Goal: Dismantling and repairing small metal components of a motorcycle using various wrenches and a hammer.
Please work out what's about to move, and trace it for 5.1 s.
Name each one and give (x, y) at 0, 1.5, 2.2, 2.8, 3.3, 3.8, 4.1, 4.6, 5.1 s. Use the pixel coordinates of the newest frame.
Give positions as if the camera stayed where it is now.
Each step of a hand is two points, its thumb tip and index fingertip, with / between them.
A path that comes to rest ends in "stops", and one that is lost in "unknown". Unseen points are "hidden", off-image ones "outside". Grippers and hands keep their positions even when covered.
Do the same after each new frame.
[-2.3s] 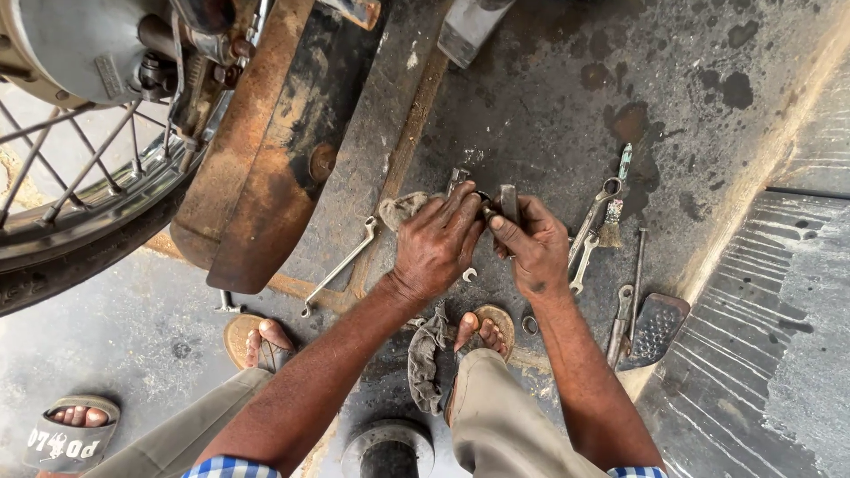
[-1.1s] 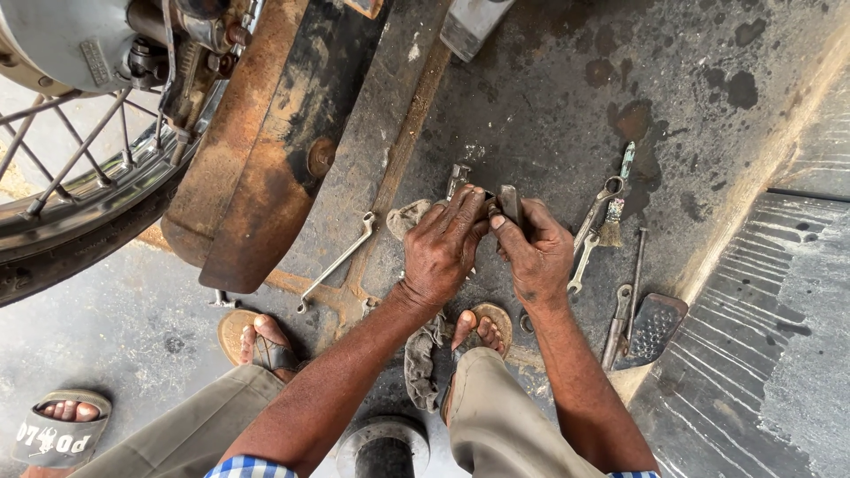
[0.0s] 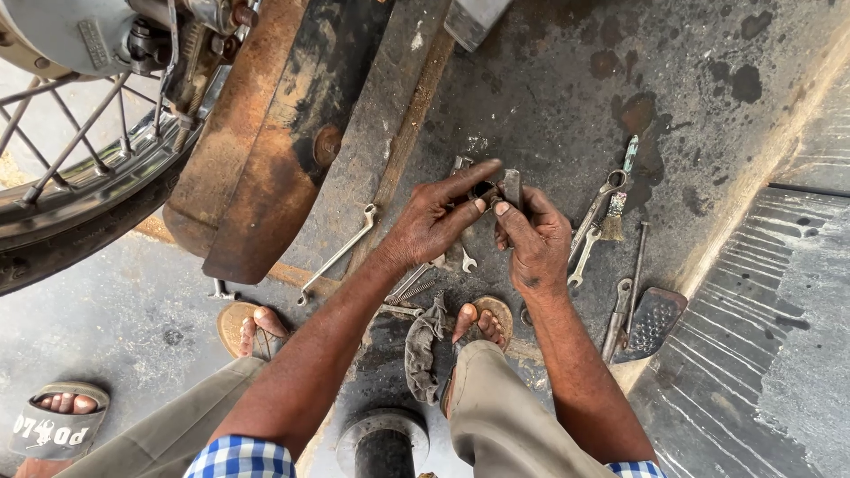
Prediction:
flat rusty metal bar: (513, 191) (529, 229) (537, 229) (520, 231) (526, 230) (527, 230) (536, 243) (537, 224) (625, 235)
small metal bracket with bolt: (486, 194) (498, 206) stops
left hand: (487, 205)/(496, 166) (495, 216)/(506, 178) (499, 228)/(507, 193) (500, 218)/(505, 189) stops
right hand: (504, 209)/(501, 196) (516, 234)/(537, 223) (521, 234)/(544, 221) (514, 247)/(510, 247) (520, 225)/(526, 213) (516, 236)/(534, 225) (515, 250)/(506, 241) (515, 221)/(528, 208) (581, 226)/(607, 212)

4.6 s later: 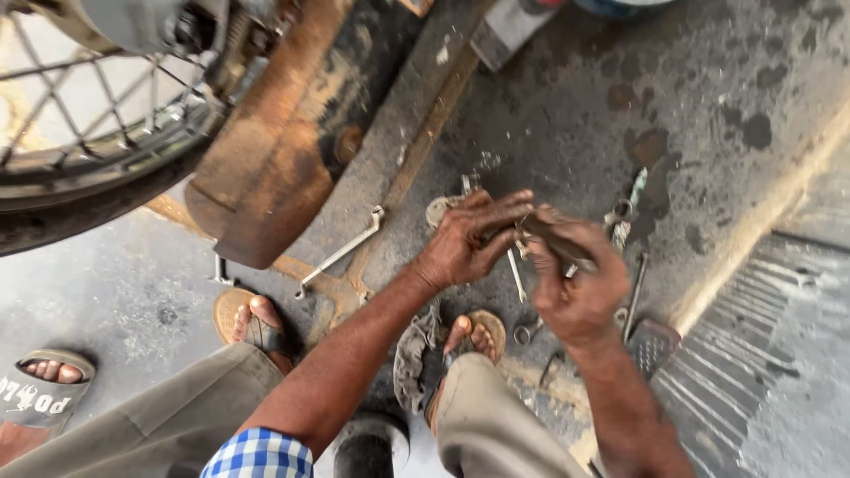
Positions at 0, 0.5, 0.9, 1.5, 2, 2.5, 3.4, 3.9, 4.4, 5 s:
flat rusty metal bar: (558, 242) (648, 261) (584, 241) (565, 213) (554, 197) stops
small metal bracket with bolt: (521, 223) (521, 220) (513, 216) (511, 209) (498, 213) (494, 208) (487, 266) (515, 297) (517, 297) (503, 290)
crumpled beige rag: (440, 211) (438, 209) (435, 205) (442, 208) (480, 274) (473, 287) (447, 316) (430, 417) (485, 369) (426, 417)
left hand: (519, 237)/(531, 205) (515, 234)/(527, 204) (510, 229)/(519, 199) (509, 230)/(512, 184) (499, 224)/(489, 215) (483, 218)/(485, 208) (475, 277)/(476, 260) (508, 327)/(507, 308) (507, 317)/(510, 298) (494, 306)/(496, 290)
right hand: (538, 236)/(552, 225) (606, 248)/(635, 236) (565, 236)/(582, 224) (537, 228)/(552, 214) (494, 219)/(484, 189) (484, 220)/(491, 186) (497, 289)/(495, 257) (528, 319)/(532, 303) (520, 319)/(528, 304) (514, 301)/(514, 294)

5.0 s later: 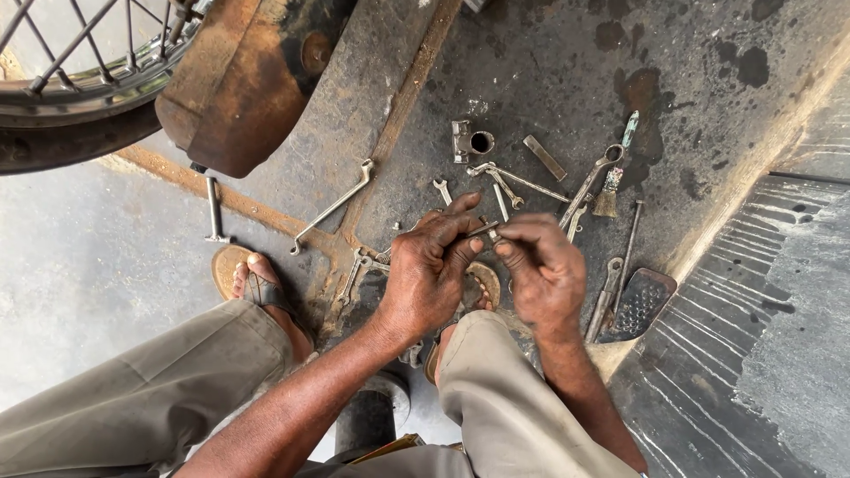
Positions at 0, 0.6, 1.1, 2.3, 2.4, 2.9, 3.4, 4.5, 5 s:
small metal bracket with bolt: (489, 230) (478, 237) (486, 240) (450, 269) (452, 274) (456, 275) (467, 275) (445, 289) (449, 251)
crumpled beige rag: (414, 352) (417, 338) (419, 327) (411, 320) (408, 326) (416, 328) (405, 291) (360, 252) (360, 252)
left hand: (478, 243)/(481, 228) (468, 244)/(470, 225) (450, 263)/(454, 222) (447, 275)/(449, 268) (447, 281)/(447, 274) (452, 291)/(456, 280) (433, 265)/(428, 254) (443, 302)/(442, 300) (452, 268)/(446, 274)
right hand: (500, 243)/(500, 236) (490, 245)/(483, 226) (507, 244)/(488, 231) (453, 282)/(447, 268) (453, 286)/(451, 266) (463, 287)/(459, 271) (473, 284)/(470, 273) (454, 295)/(449, 287) (461, 262)/(450, 248)

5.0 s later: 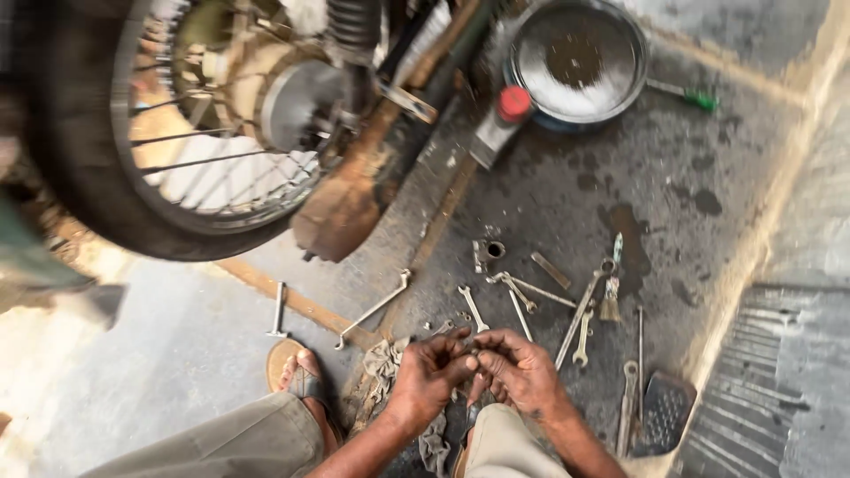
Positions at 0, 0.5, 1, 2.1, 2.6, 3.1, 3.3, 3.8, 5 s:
small metal bracket with bolt: (471, 348) (446, 180) (441, 118) (442, 123) (438, 125) (437, 132) (437, 135) (434, 114) (436, 124)
hammer with steel pipe handle: (489, 252) (489, 252) (489, 252) (489, 252) (489, 252) (489, 252) (485, 254) (504, 191) (452, 166)
left hand: (474, 362)/(469, 368) (426, 176)/(446, 162) (419, 137)/(416, 111) (434, 133)/(438, 112) (435, 128)/(434, 117) unknown
right hand: (482, 358)/(473, 347) (467, 169)/(462, 151) (454, 117)/(446, 108) (454, 124)/(444, 124) (461, 121)/(457, 127) (536, 298)/(533, 299) (504, 240)/(469, 258) (471, 188)/(481, 190) (436, 179)/(440, 173)

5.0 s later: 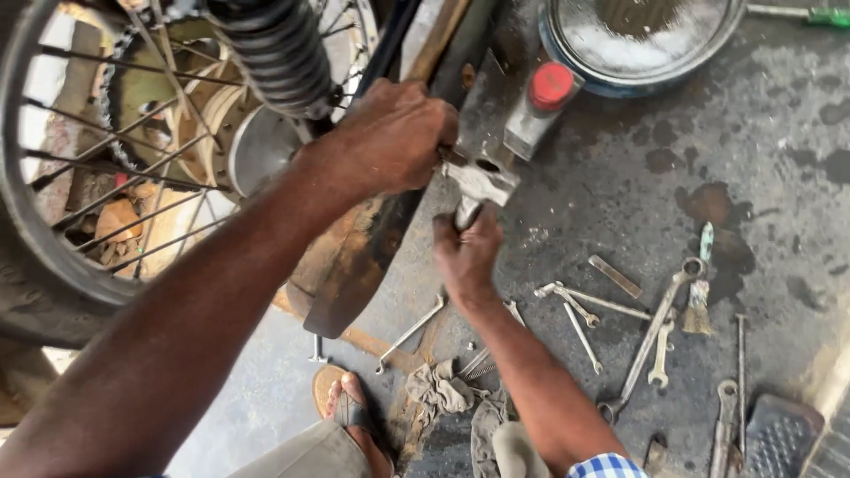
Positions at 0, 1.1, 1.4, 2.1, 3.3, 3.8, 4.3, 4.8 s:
small metal bracket with bolt: (444, 157) (452, 158) (451, 154) (449, 147) (441, 162) (440, 169) (426, 249) hidden
hammer with steel pipe handle: (471, 202) (485, 203) (499, 208) (484, 185) (497, 211) (498, 199) (609, 361) hidden
left hand: (428, 148)/(436, 146) (435, 154)/(447, 148) (431, 154)/(445, 148) (433, 147)/(434, 151) (423, 157)/(427, 140) (423, 168)/(425, 142) (443, 302)/(466, 221) unknown
right hand: (453, 216)/(458, 210) (453, 211)/(459, 218) (456, 210)/(458, 212) (458, 205)/(465, 209) (460, 207)/(468, 196) (475, 214)/(486, 204) (574, 366)/(589, 367) unknown

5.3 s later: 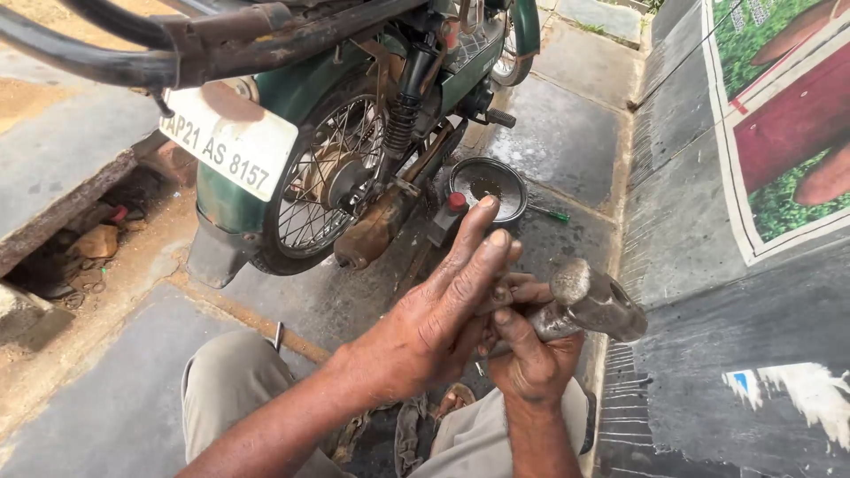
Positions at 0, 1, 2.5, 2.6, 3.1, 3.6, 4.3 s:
small metal bracket with bolt: (499, 295) (470, 345) (443, 215) stops
hammer with steel pipe handle: (560, 319) (532, 361) (447, 239) (446, 239) (458, 243) (446, 243) (470, 252)
left hand: (490, 317)/(497, 236) (458, 349)/(472, 325) (428, 218)/(443, 201) (430, 218)/(441, 204) (423, 210)/(425, 204) (429, 203)/(429, 200) (431, 204)/(431, 201)
right hand: (507, 315)/(513, 293) (492, 351)/(493, 334) (446, 219)/(444, 219) (445, 218)/(444, 218) (445, 234)/(444, 238) (433, 235)/(434, 243) (453, 239)/(455, 238)

